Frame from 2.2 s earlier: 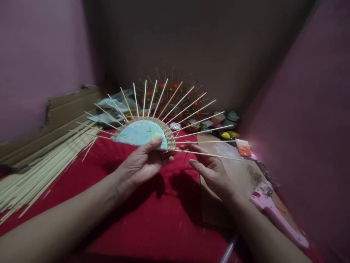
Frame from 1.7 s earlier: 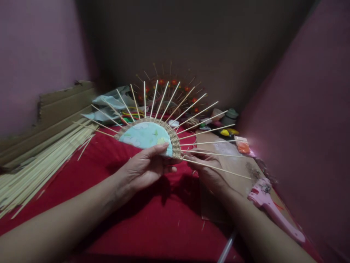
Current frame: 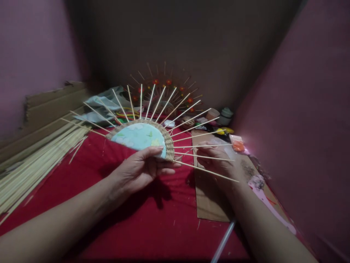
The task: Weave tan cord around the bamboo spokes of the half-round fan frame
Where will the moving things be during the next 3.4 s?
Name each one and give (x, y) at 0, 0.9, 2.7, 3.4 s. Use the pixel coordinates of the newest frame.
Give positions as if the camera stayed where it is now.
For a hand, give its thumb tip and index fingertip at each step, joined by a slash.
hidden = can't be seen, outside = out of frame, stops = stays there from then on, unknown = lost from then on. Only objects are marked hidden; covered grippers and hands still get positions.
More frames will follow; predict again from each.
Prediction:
half-round bamboo fan frame: (142, 131) (141, 130) (156, 138) (158, 139)
left hand: (163, 152)/(163, 151) (159, 149)/(159, 147) (167, 159)/(174, 165) (168, 162)/(177, 162)
right hand: (199, 149)/(204, 151) (211, 153)/(214, 155) unknown

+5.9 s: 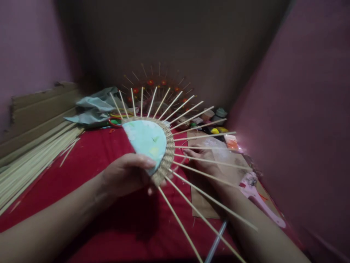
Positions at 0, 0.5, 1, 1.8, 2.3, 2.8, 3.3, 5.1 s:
half-round bamboo fan frame: (154, 136) (156, 139) (155, 140) (152, 138) (149, 134) (149, 135) (147, 135) (145, 133)
tan cord: hidden (182, 150) (182, 148) (180, 151) (186, 144) (189, 142) (189, 142) hidden
left hand: (154, 166)/(163, 168) (162, 168)/(173, 169) (163, 169)/(173, 170) (161, 164)/(168, 155) (159, 160)/(164, 148) (157, 160)/(162, 147) (157, 159)/(160, 144) (164, 153)/(164, 144)

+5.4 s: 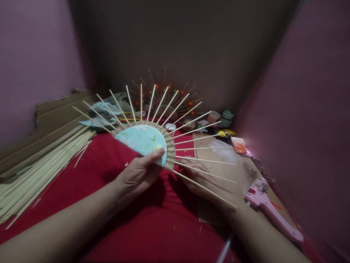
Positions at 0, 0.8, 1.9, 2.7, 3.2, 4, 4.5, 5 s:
half-round bamboo fan frame: (145, 134) (132, 129) (149, 138) (177, 142) (186, 142) (196, 170) (195, 174) (194, 174)
tan cord: (181, 159) (176, 156) (182, 160) hidden hidden (172, 150) hidden hidden
left hand: (164, 150)/(164, 138) (151, 136)/(152, 129) (172, 154)/(178, 156) (181, 166)/(181, 178) (174, 163)/(170, 168) (168, 155)/(166, 154) unknown
right hand: (181, 174)/(172, 167) (190, 169)/(190, 165) (184, 156)/(178, 158) (193, 153)/(189, 147) (203, 150)/(200, 143) (211, 154)/(207, 152) (207, 153)/(204, 150) (205, 153)/(204, 151)

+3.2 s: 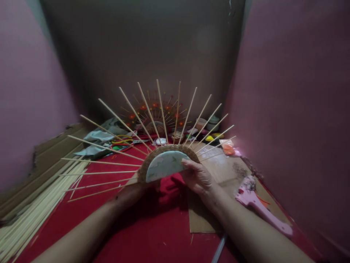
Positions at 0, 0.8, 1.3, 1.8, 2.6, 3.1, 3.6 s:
half-round bamboo fan frame: (166, 157) (179, 182) (179, 185) (178, 186) (177, 187) (179, 183) (180, 180)
tan cord: hidden (158, 166) hidden hidden (145, 152) (140, 152) hidden
left hand: (161, 178)/(158, 184) (154, 172)/(154, 170) unknown
right hand: (182, 161)/(180, 155) (190, 164)/(188, 162) (188, 164)/(185, 161) (186, 163)/(186, 161) (183, 164)/(183, 163) (185, 162)/(185, 161) (189, 160)/(191, 158)

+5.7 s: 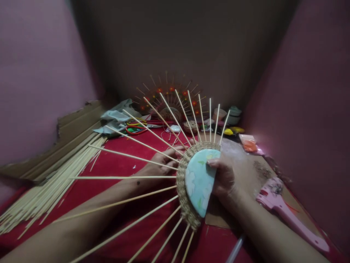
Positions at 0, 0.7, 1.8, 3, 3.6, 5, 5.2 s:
half-round bamboo fan frame: (192, 175) (197, 168) (200, 158) (204, 158) (198, 160) (195, 163) (198, 161)
tan cord: hidden (164, 147) (164, 143) (175, 160) (175, 151) (174, 155) (174, 156)
right hand: (208, 165)/(204, 160) (209, 156)/(206, 150) (210, 149)/(209, 143) (216, 149)/(214, 143) (211, 151)/(207, 146) (206, 169)/(198, 154) (207, 165)/(201, 155)

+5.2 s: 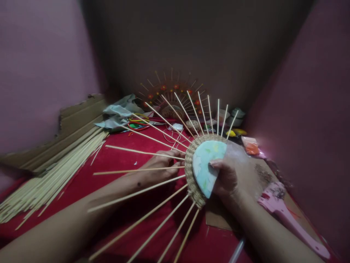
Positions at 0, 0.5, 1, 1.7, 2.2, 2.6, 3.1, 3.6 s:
half-round bamboo fan frame: (201, 161) (208, 154) (208, 150) (213, 146) (211, 147) (210, 147) (206, 149) (201, 153)
tan cord: (177, 155) (176, 159) (170, 153) (171, 140) (176, 152) (180, 153) (183, 156) (180, 155)
left hand: (185, 167)/(188, 164) (166, 160)/(165, 160) (151, 148)/(150, 152) (149, 141)/(151, 137) (164, 164)/(160, 167) (172, 163)/(172, 161) (187, 159)/(191, 153) (188, 161)/(193, 156)
right hand: (211, 165)/(205, 154) (214, 155)/(213, 142) (214, 152)/(215, 140) (217, 147)/(220, 136) (216, 149)/(218, 138) (216, 150)/(217, 140) (212, 151)/(214, 145) (205, 153)/(205, 145)

